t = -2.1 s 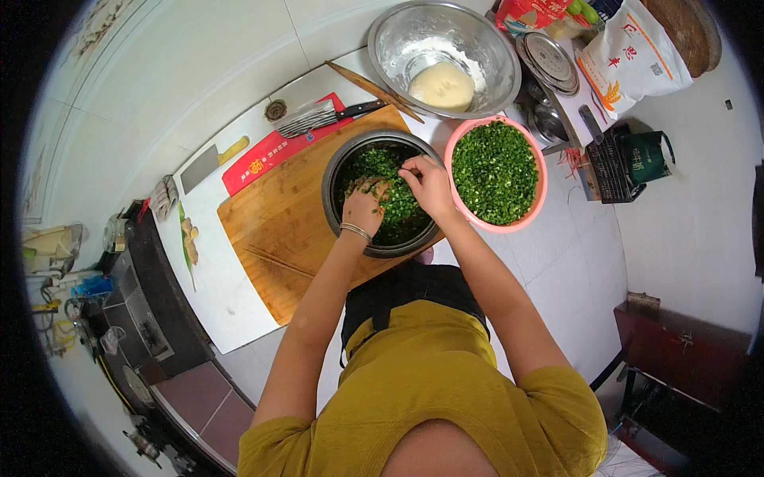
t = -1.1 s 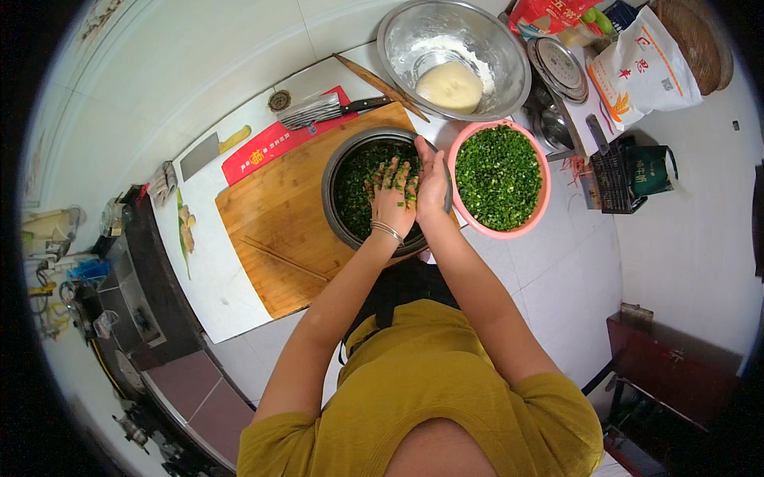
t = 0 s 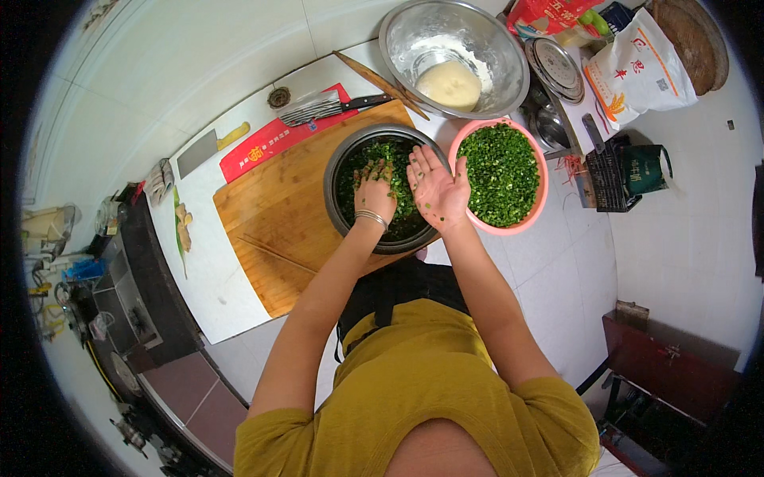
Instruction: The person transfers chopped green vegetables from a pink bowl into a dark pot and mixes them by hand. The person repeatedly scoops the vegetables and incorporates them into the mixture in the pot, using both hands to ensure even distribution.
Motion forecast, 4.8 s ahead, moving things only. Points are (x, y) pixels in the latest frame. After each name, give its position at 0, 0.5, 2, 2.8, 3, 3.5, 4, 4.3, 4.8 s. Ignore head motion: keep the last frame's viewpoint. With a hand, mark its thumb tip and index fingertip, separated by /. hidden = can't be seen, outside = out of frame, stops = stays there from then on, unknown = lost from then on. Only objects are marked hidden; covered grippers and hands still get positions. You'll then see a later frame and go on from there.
left hand: (392, 190)/(389, 173) (404, 182)/(401, 161) (390, 198)/(395, 166) (409, 185)/(381, 170) (411, 178)/(382, 166) (402, 229)/(389, 219) (383, 218)/(377, 197) (380, 177)/(359, 183) (398, 154)/(383, 161)
right hand: (463, 155)/(420, 145) (448, 148)/(416, 137) (468, 147)/(419, 147) (448, 164)/(446, 176) (442, 166)/(442, 172) stops

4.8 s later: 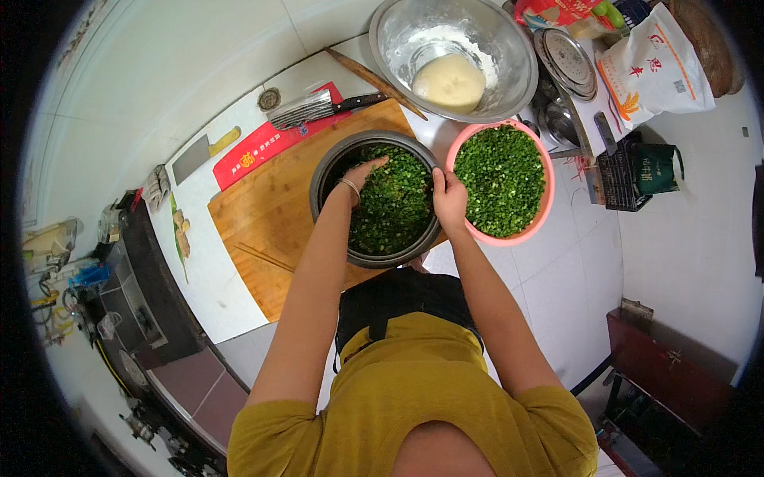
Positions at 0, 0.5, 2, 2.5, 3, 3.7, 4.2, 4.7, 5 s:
left hand: (392, 159)/(379, 163) (412, 226)/(407, 215) (376, 190)/(364, 204) (421, 194)/(415, 197) (374, 198)/(359, 193) (405, 158)/(382, 153) (375, 220)/(375, 210) (392, 185)/(387, 170) (422, 195)/(425, 182)

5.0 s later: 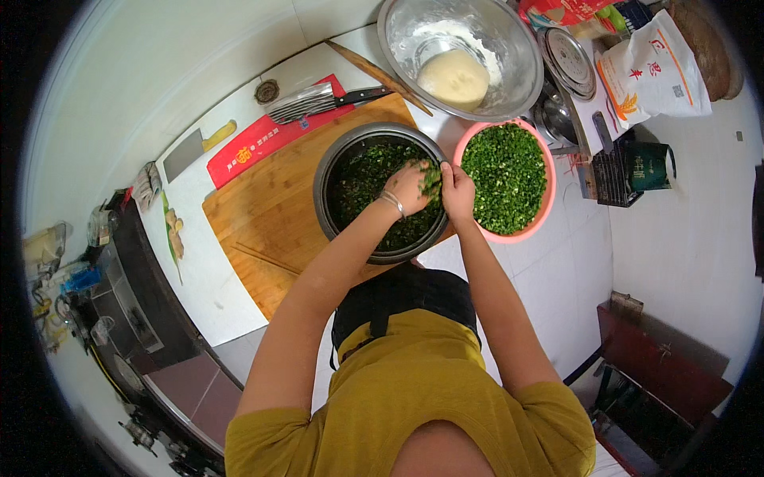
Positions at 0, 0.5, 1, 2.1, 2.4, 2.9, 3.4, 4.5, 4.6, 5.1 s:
left hand: (428, 192)/(431, 179) (370, 209)/(371, 199) (375, 218)/(375, 201) (415, 222)/(410, 218) (384, 224)/(381, 221) (397, 197)/(391, 198) (389, 197)/(373, 195) (397, 218)/(395, 208) (407, 209)/(406, 202) (396, 225)/(388, 225)

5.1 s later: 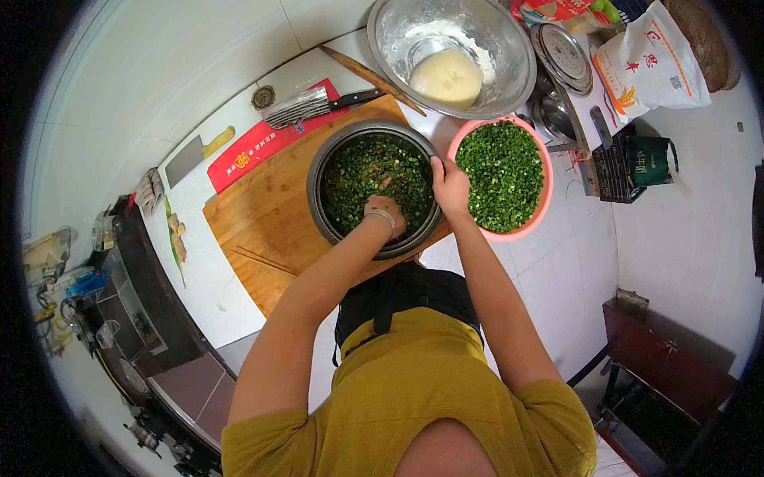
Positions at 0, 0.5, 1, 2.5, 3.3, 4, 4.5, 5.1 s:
left hand: (392, 225)/(385, 225) (359, 200)/(349, 197) (416, 204)/(409, 199) (400, 223)/(392, 221) (409, 188)/(398, 184) (371, 200)/(374, 217) (401, 199)/(388, 204) (382, 183)/(367, 205)
right hand: (434, 159)/(439, 169) (432, 153)/(438, 165) (434, 155)/(439, 165) (442, 176)/(444, 191) (444, 181)/(445, 197) (435, 158)/(440, 166) (439, 158)/(441, 173) (433, 167)/(440, 177)

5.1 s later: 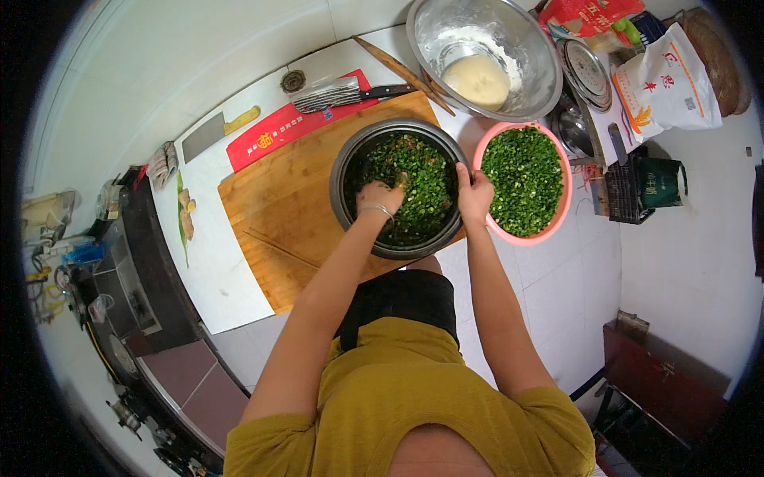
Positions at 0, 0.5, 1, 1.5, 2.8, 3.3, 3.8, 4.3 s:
left hand: (408, 176)/(389, 199) (430, 196)/(414, 206) (394, 193)/(390, 204) (412, 175)/(403, 172) (391, 188)/(382, 204) (409, 166)/(401, 169) (406, 195)/(391, 210) (422, 169)/(412, 165)

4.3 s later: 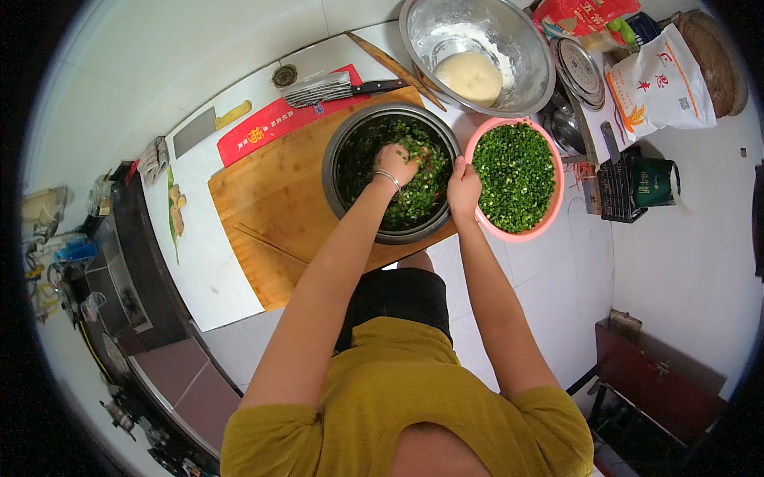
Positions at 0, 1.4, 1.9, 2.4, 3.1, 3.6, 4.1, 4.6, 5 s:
left hand: (414, 164)/(403, 160) (416, 184)/(402, 191) (381, 170)/(375, 157) (384, 169)/(381, 152) (374, 164)/(382, 161) (378, 162)/(382, 153) (382, 161)/(382, 154) (370, 168)/(380, 157) (375, 163)/(384, 155)
right hand: (462, 158)/(458, 169) (460, 161)/(458, 173) (367, 273)/(372, 266) (347, 259)/(343, 251) (349, 226)/(345, 211) (372, 264)/(372, 259) (409, 202)/(413, 196) (351, 263)/(347, 252) (356, 221)/(356, 214)

